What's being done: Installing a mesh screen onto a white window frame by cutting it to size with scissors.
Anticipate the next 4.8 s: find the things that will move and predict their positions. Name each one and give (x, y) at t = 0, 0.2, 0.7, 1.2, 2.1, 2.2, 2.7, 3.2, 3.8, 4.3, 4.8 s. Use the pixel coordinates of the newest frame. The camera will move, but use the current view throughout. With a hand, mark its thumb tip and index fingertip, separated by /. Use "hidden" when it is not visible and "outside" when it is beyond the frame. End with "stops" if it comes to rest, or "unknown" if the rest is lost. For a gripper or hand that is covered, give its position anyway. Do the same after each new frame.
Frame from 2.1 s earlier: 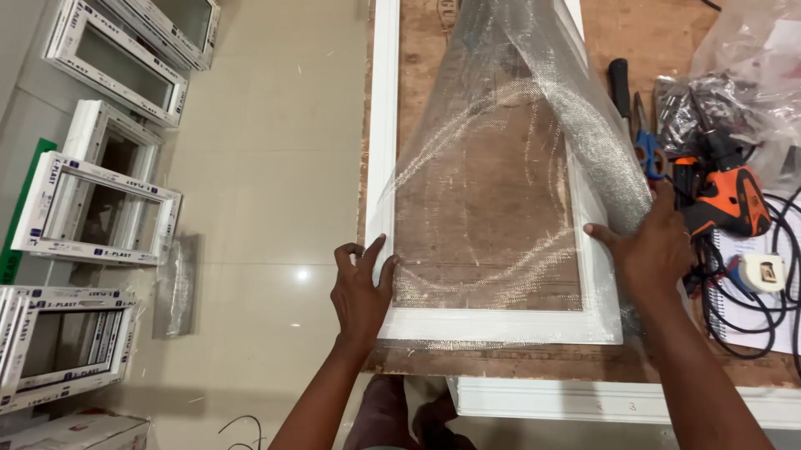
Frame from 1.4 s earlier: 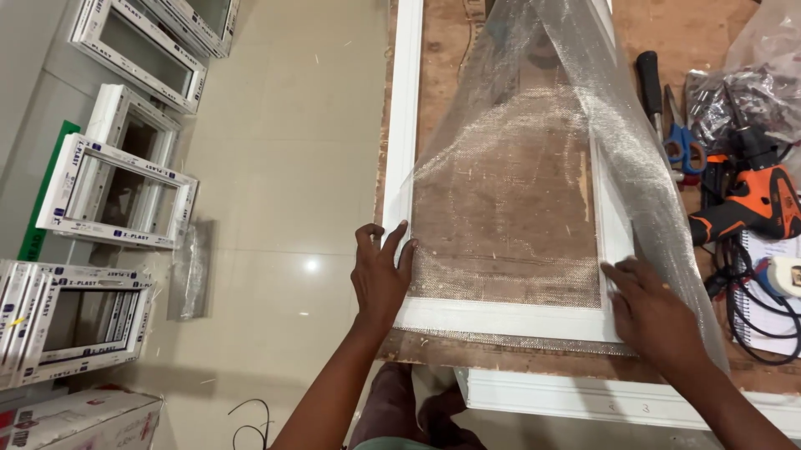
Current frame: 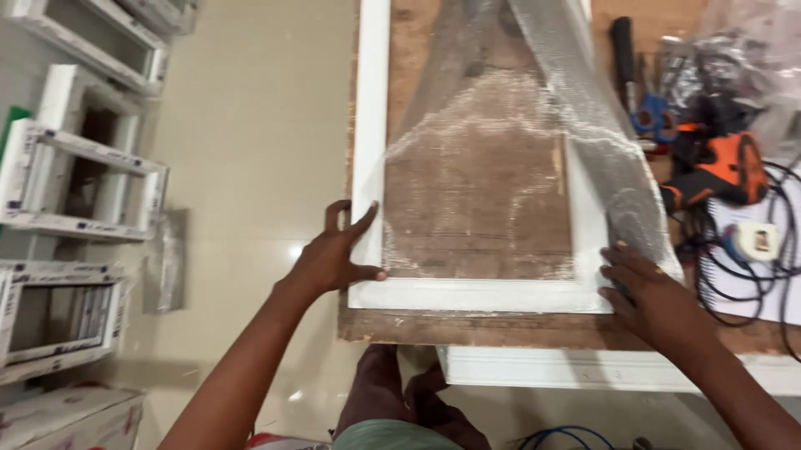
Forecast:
silver mesh screen: (513, 156) (513, 157) (513, 160) (534, 163) (563, 178) (563, 175) (532, 161) (512, 153) (528, 165) (526, 185) (523, 190)
blue-handled scissors: (651, 105) (651, 105) (651, 105) (651, 105) (651, 105) (651, 105) (651, 105) (659, 115) (616, 417) (523, 421) (535, 388)
left hand: (384, 284)/(373, 203) (383, 284)/(371, 203) (383, 284)/(371, 205) (386, 273)/(400, 223) (620, 352)/(622, 341) (616, 348)/(625, 342) (556, 339)/(570, 337) (528, 332)/(544, 330) (536, 330)/(543, 319) (536, 337)/(544, 320) (539, 344)/(548, 330)
right hand: (604, 295)/(606, 271) (605, 297)/(606, 279) (629, 320)/(613, 286) (627, 323)/(612, 296) (634, 351)/(631, 337) (635, 355)/(629, 337) (658, 214)/(663, 202) (656, 133)/(682, 131) (604, 440)/(610, 431) outside/(504, 443) (524, 417)/(512, 417)

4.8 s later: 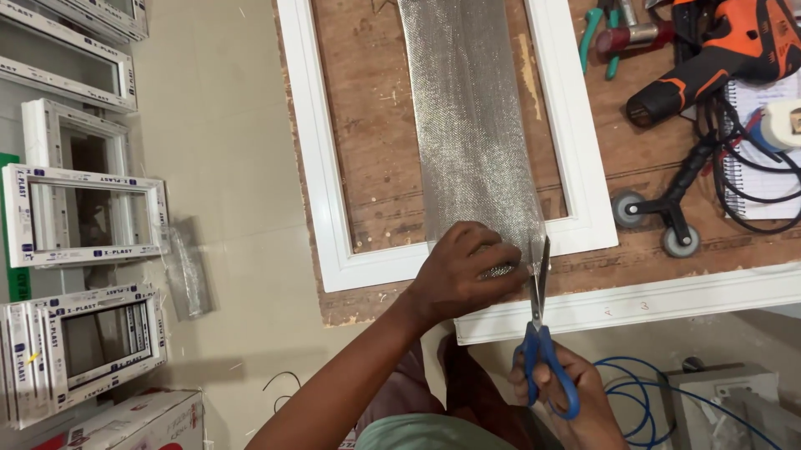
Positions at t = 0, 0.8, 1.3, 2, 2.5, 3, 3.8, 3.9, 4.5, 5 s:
blue-handled scissors: (538, 331) (533, 323) (532, 324) (528, 323) (518, 311) (516, 310) (515, 297) (514, 298) (512, 297) (511, 292)
left hand: (520, 290)/(525, 274) (516, 286)/(515, 280) (515, 288)/(515, 279) (511, 285)/(515, 275) (511, 289)/(502, 282) (509, 289)/(501, 281) (503, 291)/(500, 284) (503, 291)/(501, 283) (502, 293)/(499, 284) (497, 295)/(495, 290)
right hand: (529, 363)/(522, 364) (529, 352)/(517, 355) (530, 353)/(516, 357) (514, 350)/(511, 357) (515, 341)/(500, 342) (507, 338)/(499, 345) (514, 321)/(493, 327) (509, 321)/(494, 328) (503, 318)/(491, 331) (509, 313)/(488, 323)

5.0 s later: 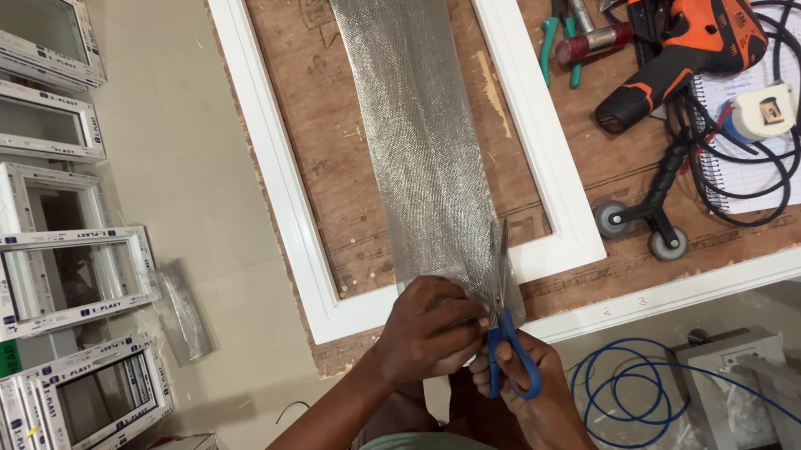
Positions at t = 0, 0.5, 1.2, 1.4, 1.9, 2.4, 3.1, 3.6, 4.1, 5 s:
silver mesh screen: (423, 150) (422, 149) (421, 145) (423, 142) (411, 142) (412, 144) (411, 140) (401, 144) (401, 146) (388, 124)
blue-handled scissors: (501, 318) (499, 317) (496, 318) (497, 320) (482, 324) (478, 328) (469, 330) (463, 325) (462, 328) (462, 301)
left hand: (483, 331)/(480, 328) (482, 331)/(480, 327) (486, 322)/(497, 280) (471, 333)/(486, 271) (462, 343)/(478, 285) (449, 348)/(474, 287) (440, 352)/(466, 291) (427, 353)/(455, 296) (418, 356)/(443, 295) (410, 353)/(425, 307)
right hand: (501, 341)/(482, 350) (494, 342)/(485, 352) (485, 344)/(483, 353) (486, 345)/(483, 352) (485, 344)/(463, 360) (481, 345)/(459, 366) (468, 353)/(452, 366) (458, 350)/(451, 366) (456, 357)/(455, 366) (460, 318)/(444, 340)

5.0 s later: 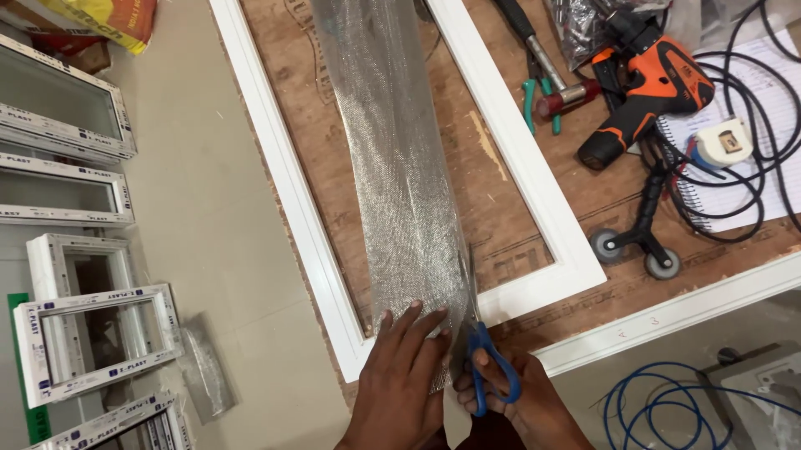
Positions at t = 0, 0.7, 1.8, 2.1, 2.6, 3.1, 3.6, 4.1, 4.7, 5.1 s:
blue-handled scissors: (479, 331) (469, 330) (468, 331) (465, 330) (464, 329) (462, 324) (452, 323) (448, 318) (448, 312) (446, 311)
left hand: (434, 384)/(445, 339) (419, 378)/(433, 347) (410, 382)/(424, 358) (412, 380)/(423, 360) (401, 382)/(414, 360) (456, 358)/(430, 283) (455, 310)/(415, 213) (435, 289)/(413, 223) (441, 294)/(416, 235) (440, 295)/(413, 236)
right hand: (478, 348)/(465, 371) (469, 347)/(457, 367) (464, 348)/(455, 368) (463, 345)/(454, 367) (461, 350)/(455, 368) (459, 360)/(464, 358) (449, 361)/(454, 362) (441, 345)/(439, 355) (444, 330)/(433, 346) (440, 334)/(431, 347)

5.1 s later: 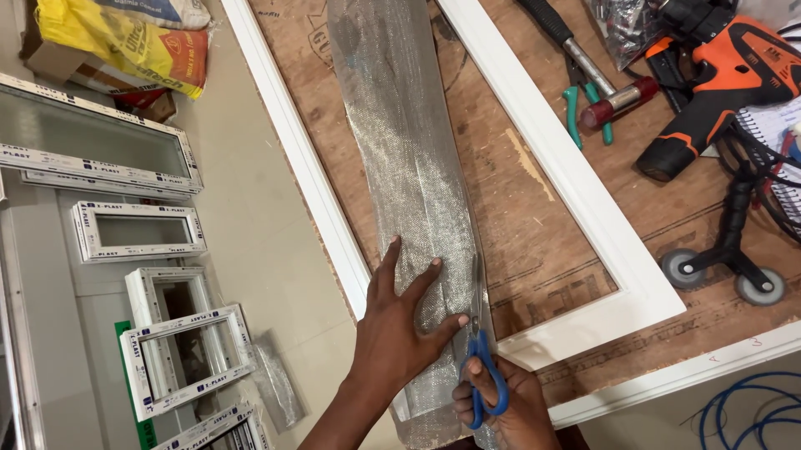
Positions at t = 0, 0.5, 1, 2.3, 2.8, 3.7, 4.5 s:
silver mesh screen: (421, 200) (423, 196) (441, 192) (431, 186) (434, 186) (431, 186) (423, 193)
blue-handled scissors: (478, 335) (492, 331) (540, 305) (496, 309) (492, 307) (488, 306) (478, 306)
left hand: (467, 324)/(437, 264) (470, 315)/(437, 263) (516, 304)/(477, 222) (475, 302)/(464, 297) (473, 306)/(463, 298) (464, 307)/(455, 301) (445, 323)/(440, 316)
right hand: (473, 361)/(465, 373) (482, 372)/(490, 370) (528, 345)/(536, 349) (498, 321)/(477, 343) (492, 318)/(472, 342) (481, 324)/(474, 340) (476, 324)/(467, 344)

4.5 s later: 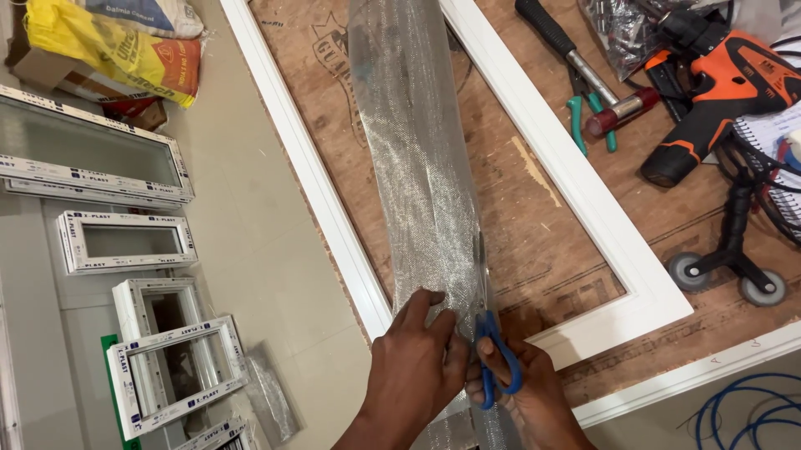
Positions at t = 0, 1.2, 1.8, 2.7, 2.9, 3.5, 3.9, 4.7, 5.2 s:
silver mesh screen: (431, 206) (426, 202) (430, 202) (423, 197) (417, 193) (415, 182) (419, 181) stops
blue-handled scissors: (486, 320) (483, 321) (486, 310) (478, 297) (479, 285) (480, 290) (467, 290) (458, 284) (458, 286)
left hand: (456, 340)/(450, 332) (437, 346)/(436, 338) (435, 365)/(439, 348) (430, 333)/(431, 265) (440, 293)/(424, 236) (446, 245)/(441, 225) (446, 272)/(437, 265) (444, 279)/(433, 278) (446, 280)/(435, 277)
right hand: (485, 339)/(475, 358) (476, 344)/(474, 358) (484, 327)/(480, 346) (464, 327)/(475, 338) (465, 314)/(477, 329) (469, 321)/(479, 333) (463, 310)/(457, 323) (456, 297)/(432, 315) (462, 296)/(432, 319)

